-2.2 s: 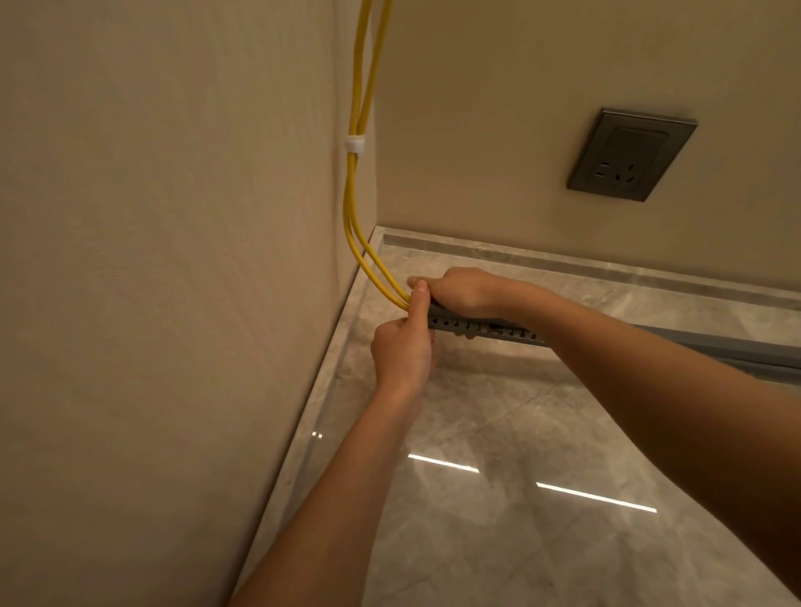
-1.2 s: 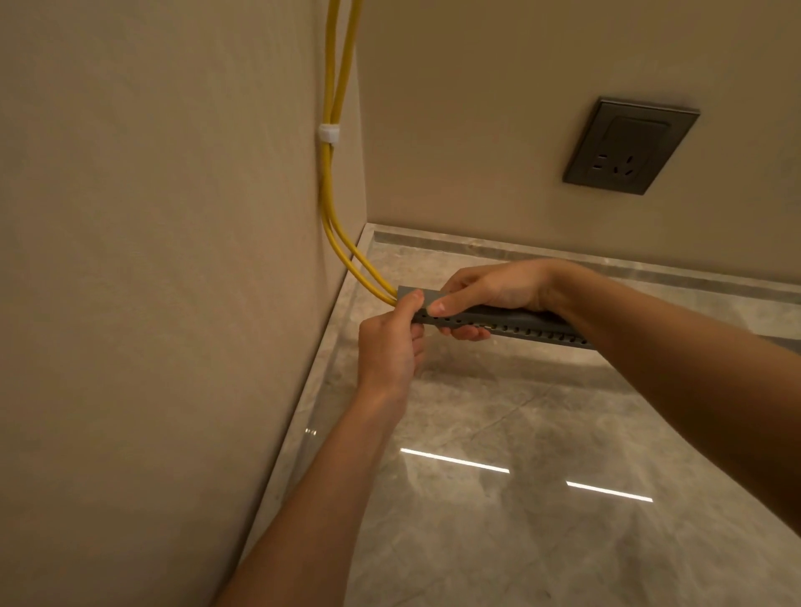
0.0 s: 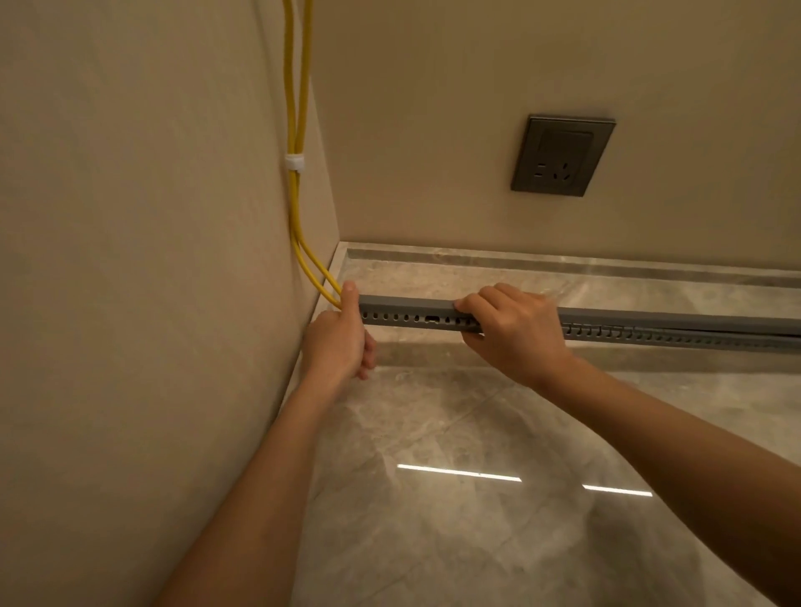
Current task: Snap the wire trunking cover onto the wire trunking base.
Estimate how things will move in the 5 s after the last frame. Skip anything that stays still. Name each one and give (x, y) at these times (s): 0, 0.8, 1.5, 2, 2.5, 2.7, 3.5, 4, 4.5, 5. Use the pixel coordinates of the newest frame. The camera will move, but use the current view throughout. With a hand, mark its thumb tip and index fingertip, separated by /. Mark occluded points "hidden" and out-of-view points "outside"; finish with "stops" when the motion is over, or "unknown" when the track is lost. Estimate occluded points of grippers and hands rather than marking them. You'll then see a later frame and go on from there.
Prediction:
gray trunking cover strip: (601, 315) (618, 320) (622, 322) (626, 320) (653, 319) (649, 317) (667, 318) (675, 321) (683, 322) (684, 323)
gray slotted trunking base: (601, 334) (617, 337) (621, 339) (626, 337) (652, 337) (648, 335) (668, 336) (681, 339) stops
left hand: (349, 279)/(375, 344) (439, 330)/(435, 316) (439, 322)/(435, 306) (428, 333)/(439, 325) (415, 334)/(429, 320) (417, 331)/(428, 319) (489, 320)/(500, 311) (490, 328)/(506, 316) (493, 324)/(507, 312) (559, 319)/(555, 312)
right hand: (468, 312)/(467, 308) (463, 321)/(466, 310) (496, 324)/(496, 315) (497, 318)/(493, 310) (537, 325)/(536, 312) (534, 320)/(533, 312) (552, 330)/(542, 310) (570, 336)/(563, 314) (578, 333)/(578, 324) (584, 328)/(582, 325)

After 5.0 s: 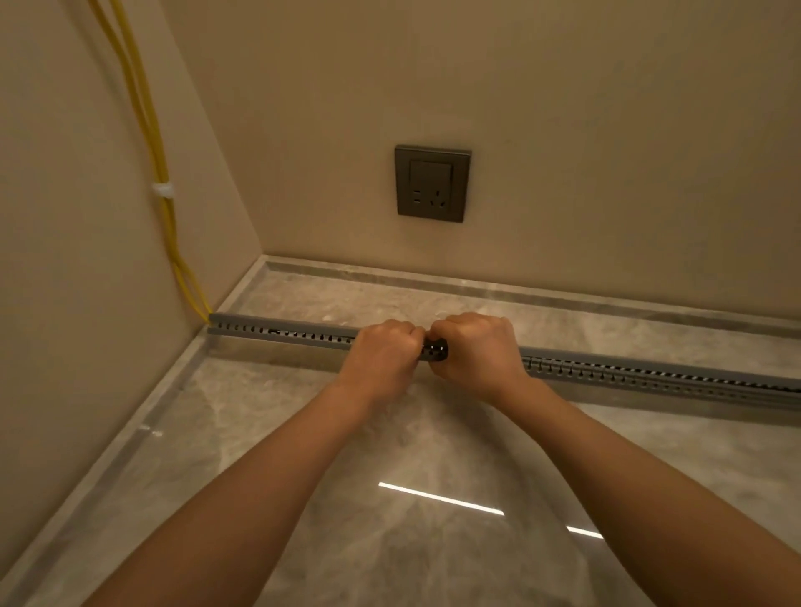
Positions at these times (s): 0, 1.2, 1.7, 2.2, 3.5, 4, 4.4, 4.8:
gray trunking cover strip: (536, 353) (584, 361) (578, 362) (585, 362) (490, 355) (622, 369) (509, 357) (521, 360)
gray slotted trunking base: (536, 368) (583, 379) (580, 377) (586, 378) (489, 369) (626, 384) (508, 373) (520, 375)
left hand: (416, 340)/(420, 333) (415, 349)/(414, 340) (420, 351)/(418, 340) (454, 374)/(449, 362) (474, 362)/(463, 340) (499, 367)/(493, 352) (500, 372)/(492, 354) (496, 376)/(490, 356)
right hand: (443, 350)/(439, 347) (482, 375)/(482, 353) (477, 348)/(479, 344) (482, 360)/(490, 356) (507, 360)/(509, 351) (511, 369)/(522, 359) (514, 388)/(532, 361) (537, 386)/(561, 363)

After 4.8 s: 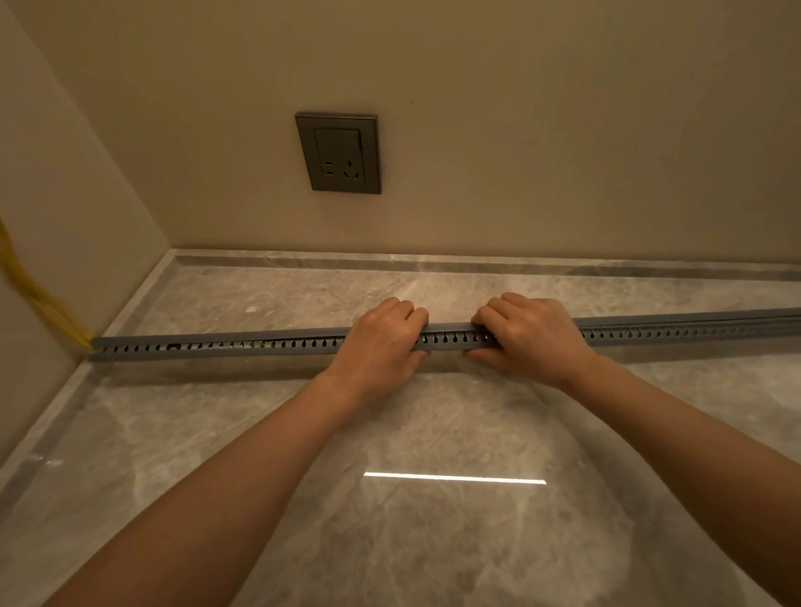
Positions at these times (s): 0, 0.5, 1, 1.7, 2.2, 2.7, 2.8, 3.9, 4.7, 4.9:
gray trunking cover strip: (451, 327) (463, 326) (456, 322) (451, 322) (467, 319) (478, 318) (488, 317) (506, 320) (527, 320) (527, 320)
gray slotted trunking base: (451, 342) (461, 341) (456, 336) (452, 335) (466, 334) (478, 333) (490, 332) (506, 334) (530, 334) (531, 334)
left hand: (428, 345)/(420, 327) (445, 348)/(440, 329) (433, 345)/(441, 330) (438, 333)/(446, 314) (435, 330)/(441, 315) (463, 326)/(457, 318) (479, 328)/(472, 322) (493, 327)/(478, 316) (527, 327)/(515, 316) (527, 327)/(515, 312)
right hand: (469, 350)/(488, 324) (471, 346)/(492, 323) (457, 341)/(481, 321) (464, 345)/(464, 316) (495, 338)/(494, 310) (493, 334)/(491, 312) (490, 333)/(491, 312) (533, 332)/(527, 314) (534, 330)/(538, 317) (526, 335)/(536, 316)

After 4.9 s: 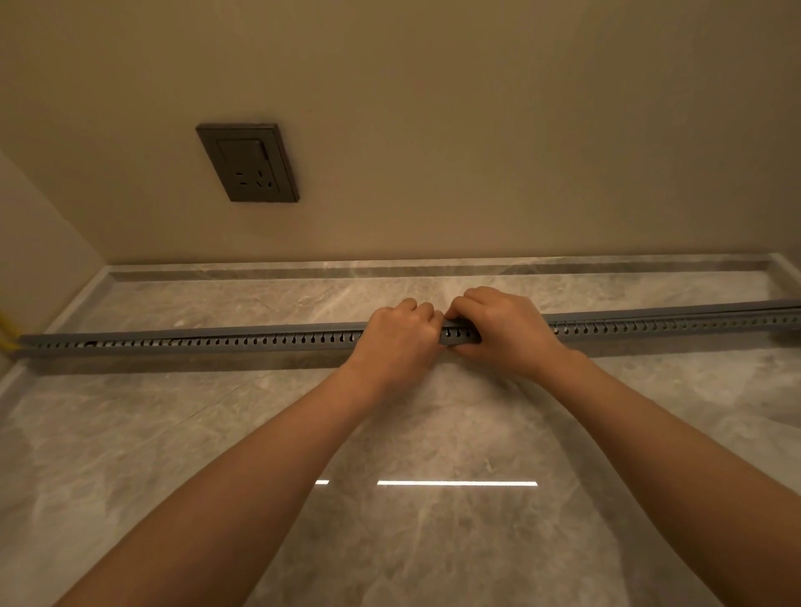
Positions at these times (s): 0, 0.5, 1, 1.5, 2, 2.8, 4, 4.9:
gray trunking cover strip: (446, 323) (456, 323) (456, 324) (395, 326) (488, 322) (398, 322) (437, 315) (469, 317)
gray slotted trunking base: (449, 337) (455, 337) (456, 336) (391, 341) (489, 336) (392, 337) (433, 328) (467, 330)
left hand: (443, 330)/(435, 315) (446, 336)/(436, 316) (447, 335)/(436, 317) (464, 334)/(466, 321) (474, 334)/(468, 317) (469, 324)/(469, 316) (516, 319)/(508, 305) (534, 355)/(539, 341)
right hand: (445, 338)/(455, 318) (488, 346)/(484, 316) (482, 340)/(480, 312) (480, 336)/(481, 317) (516, 340)/(507, 312) (519, 342)/(517, 314) (555, 337)/(552, 311) (551, 328)/(555, 312)

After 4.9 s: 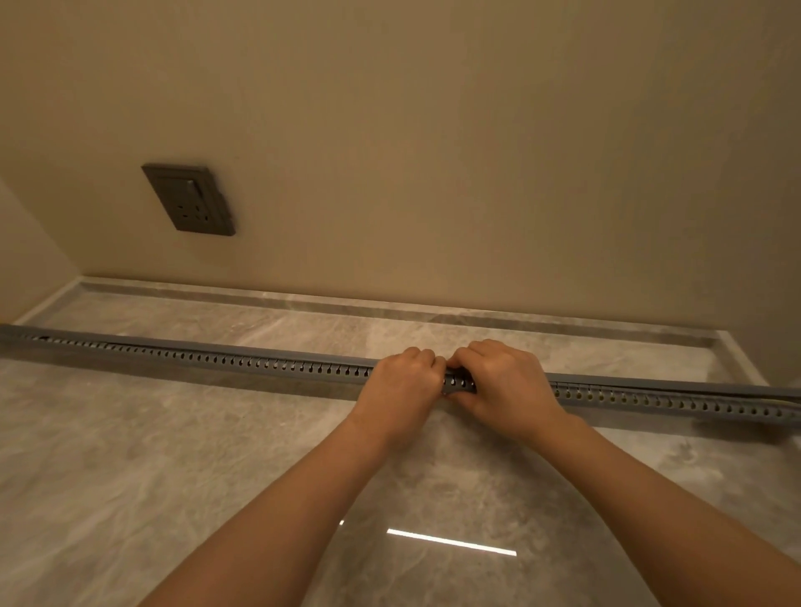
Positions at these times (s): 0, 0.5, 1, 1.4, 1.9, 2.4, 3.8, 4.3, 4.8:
gray trunking cover strip: (363, 362) (361, 359) (367, 357) (391, 364) (393, 364) (394, 366) (418, 368) (445, 367) (444, 370)
gray slotted trunking base: (358, 374) (356, 372) (362, 371) (386, 377) (387, 377) (387, 379) (412, 381) (443, 381) (439, 384)
left hand: (426, 409)/(429, 395) (443, 370)/(441, 355) (456, 372)/(450, 360) (483, 375)/(476, 359) (479, 379)/(471, 362) (482, 380)/(473, 365) (508, 382)/(497, 373) (542, 383)/(531, 374) (536, 384)/(526, 380)
right hand: (443, 383)/(452, 367) (493, 403)/(491, 370) (487, 401)/(491, 372) (483, 388)/(488, 372) (524, 405)/(522, 373) (519, 404)/(522, 375) (541, 389)/(546, 370) (542, 387)/(545, 370) (589, 398)/(575, 369)

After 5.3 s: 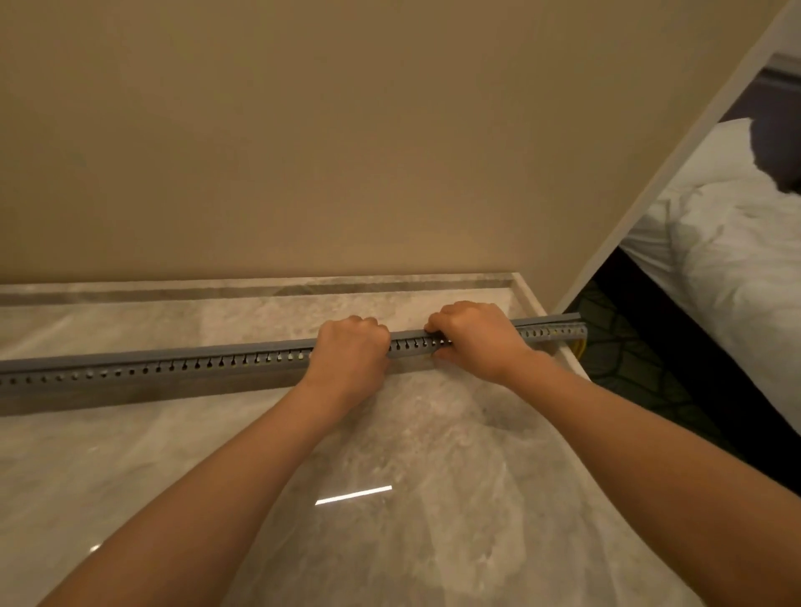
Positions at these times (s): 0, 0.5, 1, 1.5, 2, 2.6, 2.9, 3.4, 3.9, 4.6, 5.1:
gray trunking cover strip: (290, 345) (299, 346) (314, 349) (321, 353) (326, 350) (339, 348) (338, 346) (346, 346) (362, 345) (383, 345) (383, 346)
gray slotted trunking base: (290, 359) (301, 361) (315, 364) (323, 367) (329, 366) (341, 363) (340, 361) (347, 362) (364, 360) (383, 360) (383, 360)
left hand: (381, 345)/(375, 338) (406, 348)/(410, 333) (422, 339)/(412, 329) (422, 348)/(412, 334) (439, 350)/(421, 336) (463, 340)/(453, 330) (463, 345)/(451, 333) (462, 345)/(450, 332) (501, 343)/(484, 327) (506, 343)/(493, 328) (504, 343)/(490, 330)
right hand: (432, 345)/(426, 324) (433, 349)/(427, 327) (435, 350)/(430, 330) (469, 352)/(459, 328) (472, 351)/(461, 329) (474, 351)/(463, 328) (505, 348)/(499, 325) (505, 344)/(506, 325) (506, 344)/(506, 325) (537, 343)/(524, 325) (541, 344)/(537, 325)

